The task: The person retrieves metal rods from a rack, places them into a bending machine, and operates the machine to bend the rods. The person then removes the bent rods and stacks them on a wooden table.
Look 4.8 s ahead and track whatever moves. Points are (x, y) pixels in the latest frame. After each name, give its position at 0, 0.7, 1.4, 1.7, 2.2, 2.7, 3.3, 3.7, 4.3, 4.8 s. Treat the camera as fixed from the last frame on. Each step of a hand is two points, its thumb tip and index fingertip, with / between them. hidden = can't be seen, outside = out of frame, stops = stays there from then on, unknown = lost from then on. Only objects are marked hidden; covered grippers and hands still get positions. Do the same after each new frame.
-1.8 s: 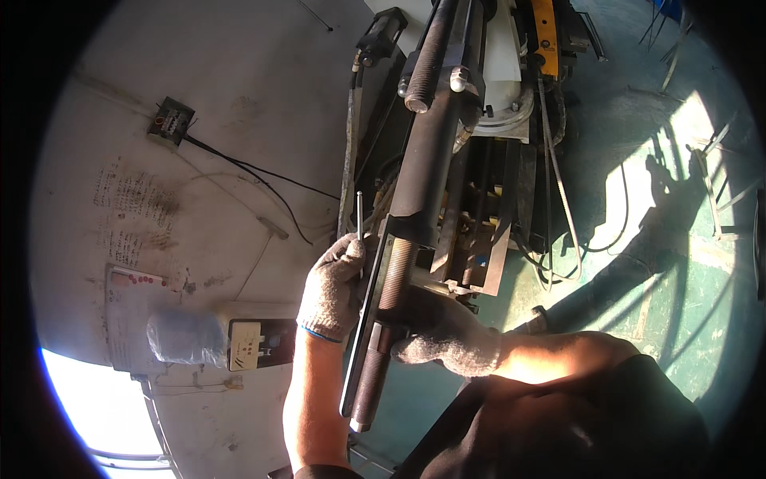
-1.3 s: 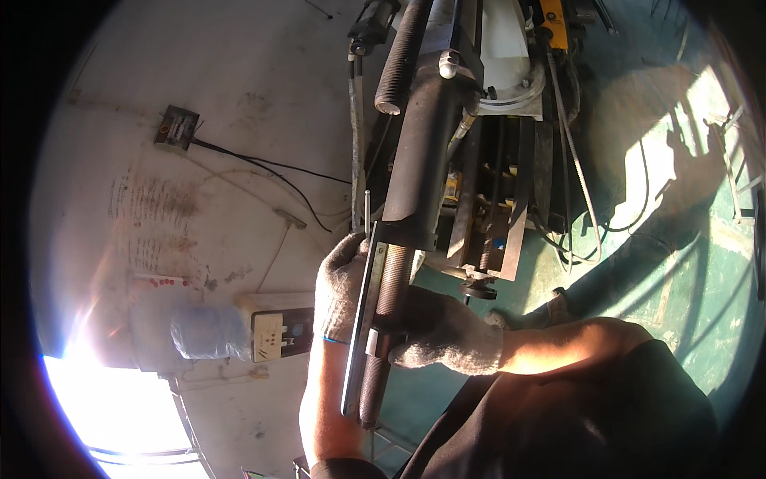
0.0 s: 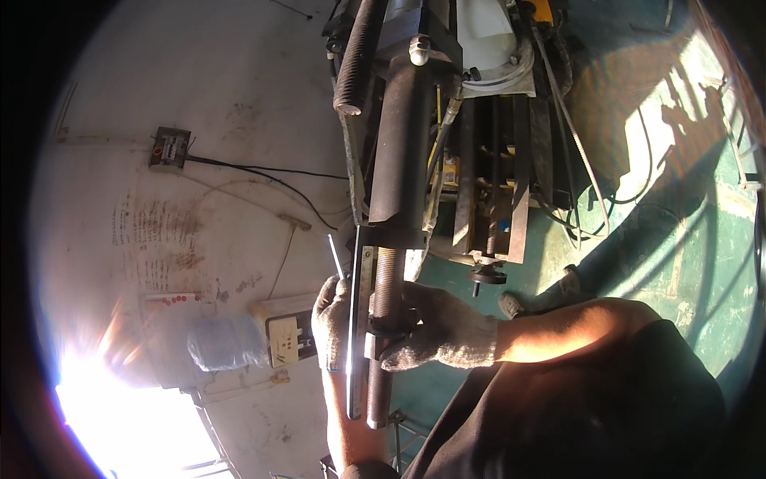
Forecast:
metal hex key: (336, 259) (343, 276) (413, 339) (444, 364) (463, 315) (420, 321) (415, 314) (415, 313) (419, 309) (417, 324)
black threaded stop collar: (385, 335) (384, 339) (379, 338) (379, 338) (377, 310) (367, 302) (373, 307) (370, 295) (385, 280) (376, 281)
left hand: (340, 277)/(352, 275) (364, 301)/(376, 297) (442, 345)/(450, 343) (435, 349)/(444, 340) (353, 318)/(393, 304) (350, 311)/(381, 294) (349, 310)/(388, 296) (343, 303)/(379, 287) (346, 305)/(376, 284) (350, 299)/(376, 280)
right hand: (390, 350)/(374, 307) (394, 355)/(375, 309) (454, 343)/(422, 326) (478, 336)/(469, 335) (480, 339)/(478, 322) (439, 331)/(441, 317) (441, 313)/(431, 314) (430, 317)/(437, 312) (433, 316)/(428, 313) (430, 331)/(429, 318)

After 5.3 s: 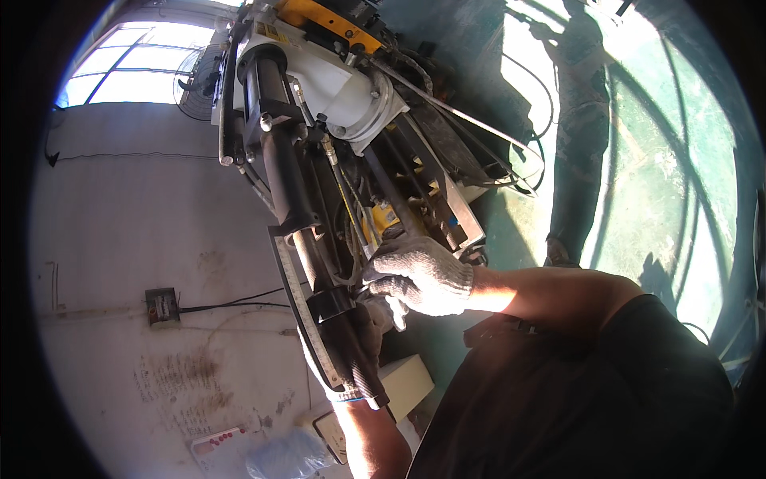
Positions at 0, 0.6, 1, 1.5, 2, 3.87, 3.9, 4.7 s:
metal hex key: (363, 291) (359, 290) (366, 291) (365, 283) (364, 276) hidden hidden hidden
black threaded stop collar: (329, 303) (331, 308) (330, 304) (328, 269) (337, 287) hidden hidden hidden
left hand: (319, 310)/(335, 296) (304, 320)/(329, 292) (324, 310)/(334, 290) (306, 280)/(319, 260) (327, 293)/(329, 270) (526, 181)/(529, 184) (520, 167)/(523, 170) outside
right hand: (376, 286)/(369, 275) (384, 279)/(371, 280) (386, 279)/(387, 278) (406, 279)/(406, 272) (374, 267)/(381, 269) (586, 72)/(587, 74) (584, 64)/(585, 67) outside

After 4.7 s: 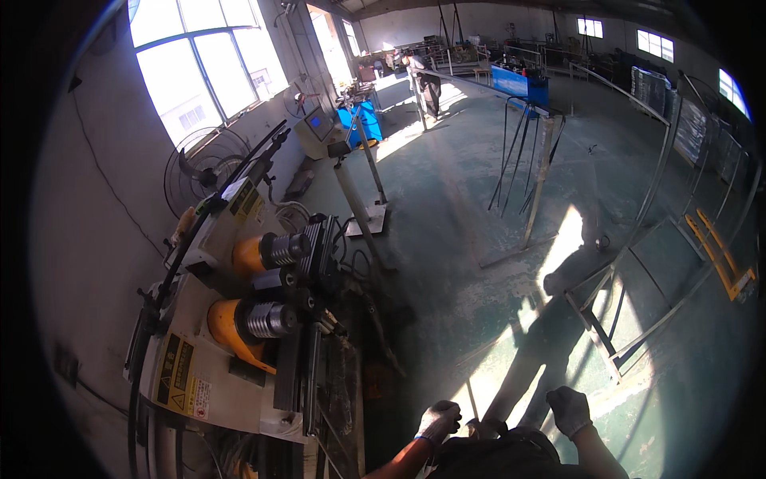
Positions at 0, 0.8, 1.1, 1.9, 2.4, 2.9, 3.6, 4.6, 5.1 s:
metal hex key: hidden hidden (415, 148) hidden hidden hidden (373, 99) hidden hidden
left hand: (457, 410)/(459, 411) (422, 229)/(423, 233) (390, 179)/(390, 182) (358, 131)/(355, 134) (353, 137)/(352, 140) (352, 135)/(351, 138) (354, 120)/(352, 125) (357, 120)/(358, 122) (344, 122)/(345, 126)
right hand: (546, 396)/(551, 400) (447, 179)/(451, 185) (416, 147)/(419, 150) (375, 62)/(368, 71) (362, 72)/(358, 80) (363, 72)/(362, 78) (370, 97)/(374, 102) (360, 124)/(362, 125) (339, 133)/(340, 134)

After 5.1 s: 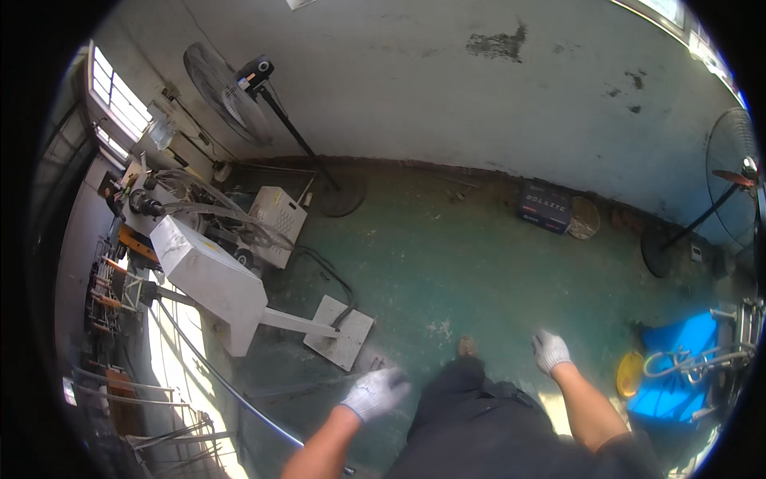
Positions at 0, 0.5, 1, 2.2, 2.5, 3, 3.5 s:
left hand: (406, 386)/(400, 380) (342, 242)/(343, 243) (178, 180)/(181, 184) (150, 217)/(161, 216) (148, 211)/(159, 208) stops
right hand: (535, 340)/(537, 341) (521, 266)/(525, 271) (302, 169)/(306, 168) (154, 202)/(159, 201) (157, 201)/(159, 202) (159, 197)/(159, 199) (157, 193)/(158, 189)

